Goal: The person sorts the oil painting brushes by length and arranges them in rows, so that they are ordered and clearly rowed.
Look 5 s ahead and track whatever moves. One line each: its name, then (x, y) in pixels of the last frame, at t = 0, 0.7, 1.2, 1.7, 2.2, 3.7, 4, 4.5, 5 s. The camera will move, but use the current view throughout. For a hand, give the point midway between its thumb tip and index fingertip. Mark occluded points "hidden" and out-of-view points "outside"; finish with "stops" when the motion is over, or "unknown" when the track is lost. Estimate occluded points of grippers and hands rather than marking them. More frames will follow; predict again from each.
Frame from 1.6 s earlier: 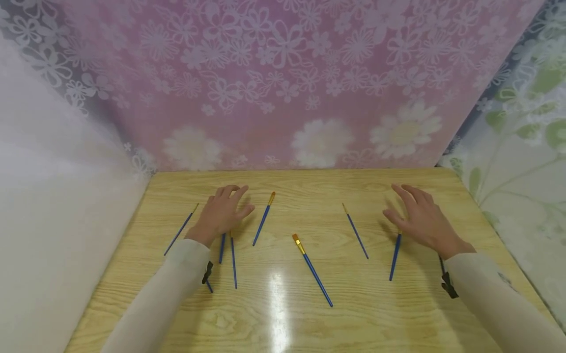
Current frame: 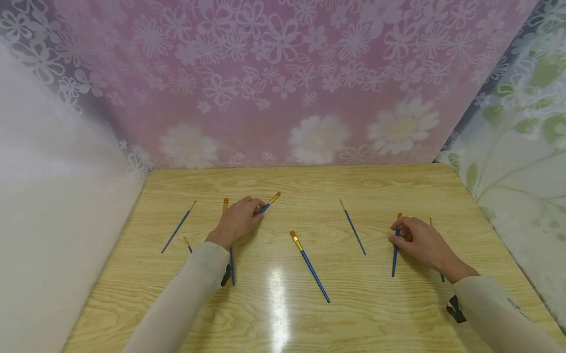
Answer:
left hand: (271, 211) (271, 205) (271, 196) (271, 195) (272, 195) (231, 204) (228, 213) stops

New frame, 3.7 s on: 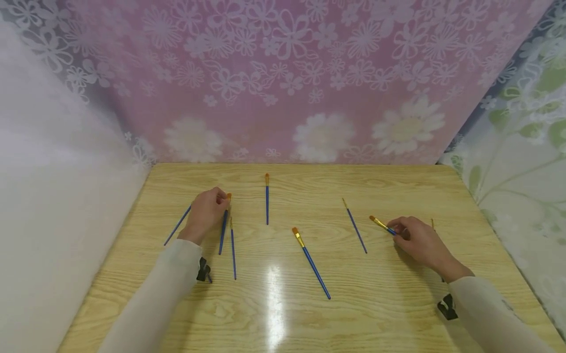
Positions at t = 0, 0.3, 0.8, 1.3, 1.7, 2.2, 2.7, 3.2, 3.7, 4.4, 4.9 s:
blue wide flat paintbrush: (225, 224) (224, 223) (223, 222) (220, 216) (223, 213) (237, 205) (261, 199) (274, 197) (279, 199) stops
left hand: (235, 200) (232, 208) (234, 213) (235, 211) (236, 207) (251, 198) (270, 190) (280, 189) (285, 194) (287, 192) (259, 205)

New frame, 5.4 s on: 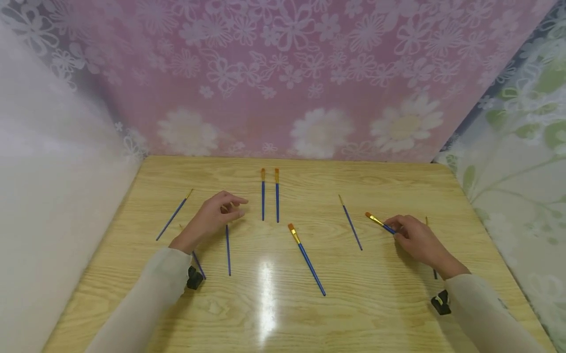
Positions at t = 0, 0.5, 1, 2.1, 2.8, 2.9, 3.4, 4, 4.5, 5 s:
thin blue fine-tip paintbrush: (175, 215) (175, 215) (173, 214) (176, 213) (199, 210) (205, 214) (233, 235) (255, 256) (261, 259) (262, 259)
left hand: (252, 208) (213, 208) (187, 208) (188, 209) (210, 204) (216, 206) (244, 228) (268, 247) (272, 252) (272, 252)

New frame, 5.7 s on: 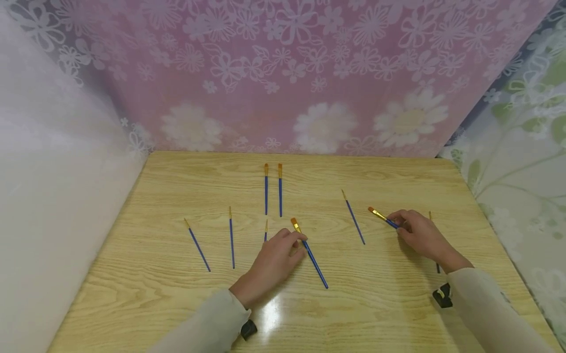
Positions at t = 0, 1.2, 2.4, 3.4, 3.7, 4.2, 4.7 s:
blue wide flat paintbrush: (310, 253) (306, 254) (304, 244) (292, 189) stops
left hand: (312, 245) (318, 256) (315, 242) (303, 187) stops

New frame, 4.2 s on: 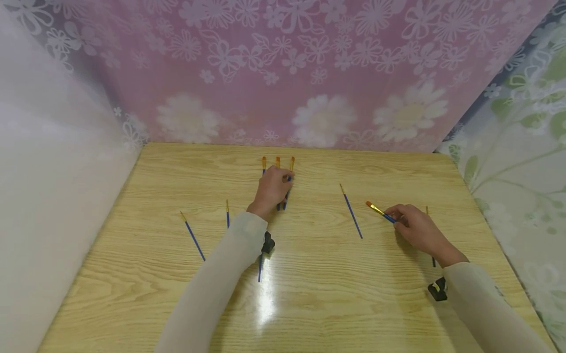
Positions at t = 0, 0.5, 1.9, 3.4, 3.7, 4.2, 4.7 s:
left hand: (299, 179) (299, 180) (285, 177) (276, 181) (277, 181) (259, 180) (240, 206)

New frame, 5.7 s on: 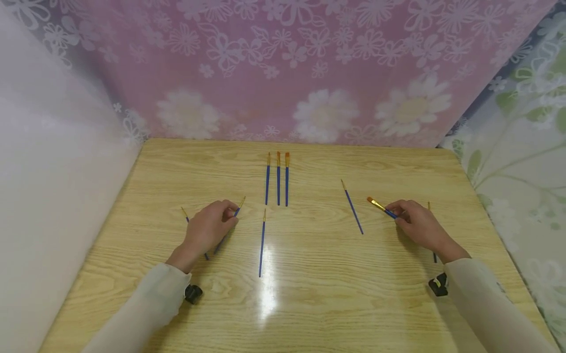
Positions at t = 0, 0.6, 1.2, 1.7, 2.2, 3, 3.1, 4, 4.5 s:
thin blue fine-tip paintbrush: (230, 225) (230, 223) (238, 218) (259, 233) (270, 240) stops
left hand: (244, 215) (242, 216) (252, 211) (271, 221) (282, 230) (283, 234) (283, 235) (248, 222) (216, 219)

